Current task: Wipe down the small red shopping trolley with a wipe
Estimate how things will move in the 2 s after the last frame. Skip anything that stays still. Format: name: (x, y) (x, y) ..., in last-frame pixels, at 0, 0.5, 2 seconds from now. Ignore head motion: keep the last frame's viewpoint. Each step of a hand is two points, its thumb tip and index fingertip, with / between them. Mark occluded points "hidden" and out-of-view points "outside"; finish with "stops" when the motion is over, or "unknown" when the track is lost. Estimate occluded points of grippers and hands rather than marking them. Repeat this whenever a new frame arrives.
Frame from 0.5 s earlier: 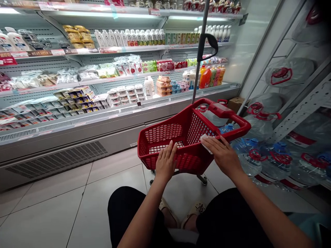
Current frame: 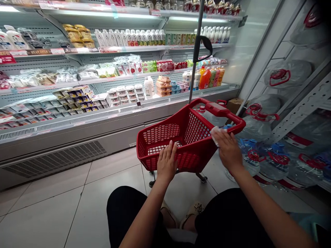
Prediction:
small red shopping trolley: (185, 140) (181, 137) (178, 139)
white wipe: (216, 134) (215, 129) (194, 139)
left hand: (175, 159)/(176, 144) (175, 158)/(177, 143) (169, 169)/(172, 153)
right hand: (220, 145)/(211, 132) (221, 139)/(212, 125) (200, 145)/(189, 137)

